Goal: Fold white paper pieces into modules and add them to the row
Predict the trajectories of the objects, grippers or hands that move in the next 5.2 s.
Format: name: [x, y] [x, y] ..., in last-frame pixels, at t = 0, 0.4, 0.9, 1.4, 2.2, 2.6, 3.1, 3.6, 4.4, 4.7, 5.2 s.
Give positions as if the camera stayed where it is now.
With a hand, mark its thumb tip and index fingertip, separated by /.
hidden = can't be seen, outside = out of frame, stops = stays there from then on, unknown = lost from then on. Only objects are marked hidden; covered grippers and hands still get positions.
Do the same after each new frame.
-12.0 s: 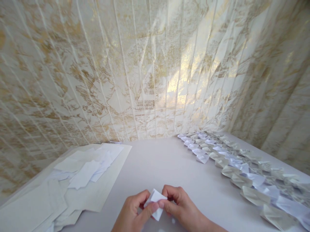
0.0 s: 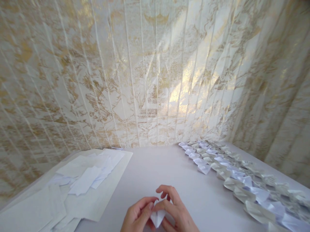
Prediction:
white folded paper module: [157, 215] [155, 205] [158, 210] [157, 210] [157, 205] [156, 206] [158, 213] [157, 210] [156, 209] [154, 209] [150, 210]
left hand: [155, 202]/[160, 202] [152, 201]/[155, 197] [160, 210]/[160, 209] [158, 210]/[154, 211] [156, 206]/[156, 204] [155, 206]/[153, 206] [157, 207]/[155, 207] [157, 206]/[157, 205] [151, 201]/[157, 201] [158, 213]/[154, 208] [154, 210]/[148, 216]
right hand: [163, 216]/[153, 214] [156, 214]/[154, 211] [158, 207]/[163, 207] [159, 209]/[162, 215] [164, 202]/[158, 203] [160, 208]/[158, 208] [159, 210]/[158, 214] [161, 209]/[158, 213] [164, 196]/[165, 203] [165, 197]/[165, 204] [158, 210]/[160, 212]

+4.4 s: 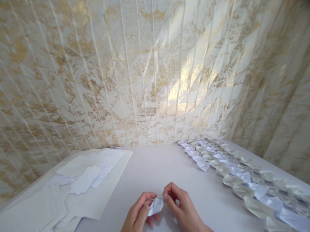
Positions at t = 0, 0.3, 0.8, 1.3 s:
white folded paper module: [156, 206] [154, 207] [150, 208] [152, 205]
left hand: [151, 199]/[156, 199] [158, 211]/[154, 206] [154, 208]/[148, 214] [152, 204]/[146, 207]
right hand: [164, 194]/[165, 201] [164, 195]/[165, 201] [158, 207]/[160, 209] [160, 206]/[165, 211]

